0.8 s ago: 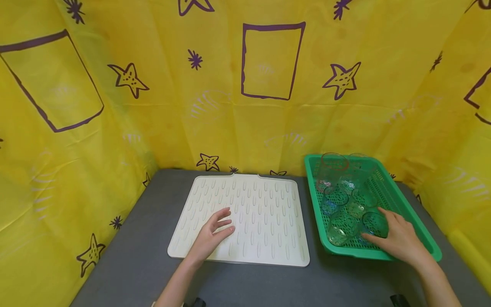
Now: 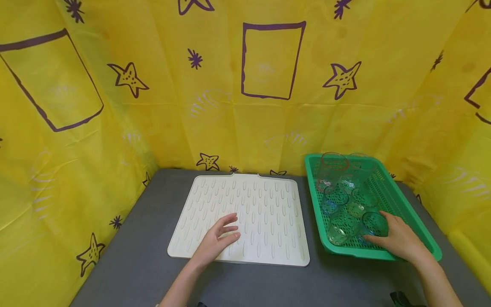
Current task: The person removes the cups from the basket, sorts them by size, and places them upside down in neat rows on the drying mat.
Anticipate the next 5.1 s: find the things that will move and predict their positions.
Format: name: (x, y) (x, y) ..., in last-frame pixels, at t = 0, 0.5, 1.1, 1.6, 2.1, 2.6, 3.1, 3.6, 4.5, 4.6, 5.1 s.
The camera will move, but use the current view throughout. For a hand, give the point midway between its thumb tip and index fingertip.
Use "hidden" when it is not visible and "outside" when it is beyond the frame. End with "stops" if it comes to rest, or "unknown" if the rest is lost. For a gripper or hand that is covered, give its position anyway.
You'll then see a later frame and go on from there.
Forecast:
blue-gray glass cup: (372, 229) (372, 229) (372, 228) (376, 223) (376, 214) (363, 209) (340, 213) (314, 224) (288, 235) (285, 236) (279, 238)
left hand: (235, 226) (237, 229) (238, 231) (240, 232) (243, 232) (247, 232) (254, 233) (262, 233) (276, 231) (278, 232) (282, 236)
right hand: (373, 224) (373, 225) (373, 223) (378, 219) (378, 209) (367, 202) (342, 209) (315, 218) (286, 231) (284, 232) (280, 237)

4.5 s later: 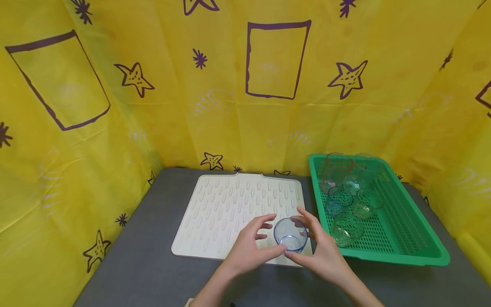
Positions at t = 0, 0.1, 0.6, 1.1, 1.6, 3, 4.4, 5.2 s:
blue-gray glass cup: (291, 235) (288, 236) (282, 239) (281, 241) (280, 241) (284, 238) (282, 242) (280, 244)
left hand: (280, 232) (281, 233) (285, 237) (285, 240) (282, 239) (266, 231) (271, 237) (274, 247)
right hand: (289, 231) (287, 233) (283, 237) (280, 240) (279, 239) (284, 241) stops

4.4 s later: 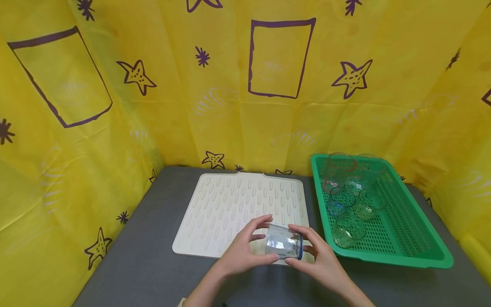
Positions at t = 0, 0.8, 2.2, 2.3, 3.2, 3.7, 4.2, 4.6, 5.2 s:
blue-gray glass cup: (284, 242) (281, 244) (277, 239) (275, 239) (261, 226) (248, 214) (238, 204) (233, 199) (230, 194)
left hand: (273, 237) (276, 247) (270, 243) (269, 242) (189, 232) (184, 238) (182, 240) (182, 241) (179, 242)
right hand: (285, 245) (284, 244) (279, 239) (278, 239) (264, 224) (250, 212) (239, 203) (233, 196) (229, 190)

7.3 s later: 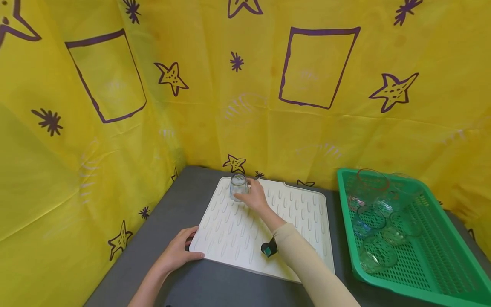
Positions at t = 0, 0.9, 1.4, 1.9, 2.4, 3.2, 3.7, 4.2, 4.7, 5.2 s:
right hand: (237, 188) (257, 191) (274, 203) (295, 216) (333, 222) (382, 231) (390, 235) (382, 242) (379, 250) (377, 251)

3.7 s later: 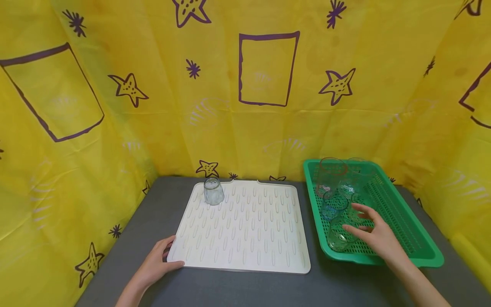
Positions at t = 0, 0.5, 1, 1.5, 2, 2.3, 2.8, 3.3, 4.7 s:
light green glass cup: (342, 235) (342, 235) (342, 234) (342, 233) (342, 231) (343, 227) (346, 219) (339, 217) (293, 228)
left hand: (175, 253) (175, 254) (176, 253) (176, 253) (175, 253) (175, 253) (178, 248) (198, 240) (267, 233)
right hand: (348, 215) (343, 223) (341, 231) (340, 231) (341, 227) (342, 222) (346, 213) (343, 211) (291, 224)

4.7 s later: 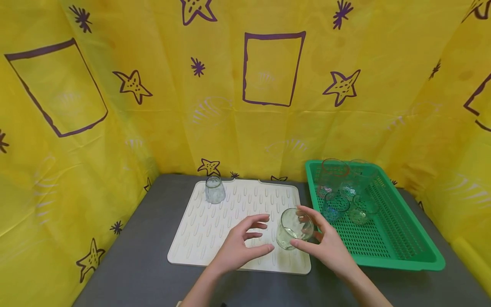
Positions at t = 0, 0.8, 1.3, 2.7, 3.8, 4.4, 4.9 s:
light green glass cup: (295, 229) (285, 234) (283, 235) (278, 231) (278, 239) stops
left hand: (269, 233) (279, 236) (279, 236) (270, 231) (268, 233) (269, 239) (266, 236)
right hand: (293, 224) (282, 232) (281, 232) (281, 236) (279, 243) (279, 248) (281, 243)

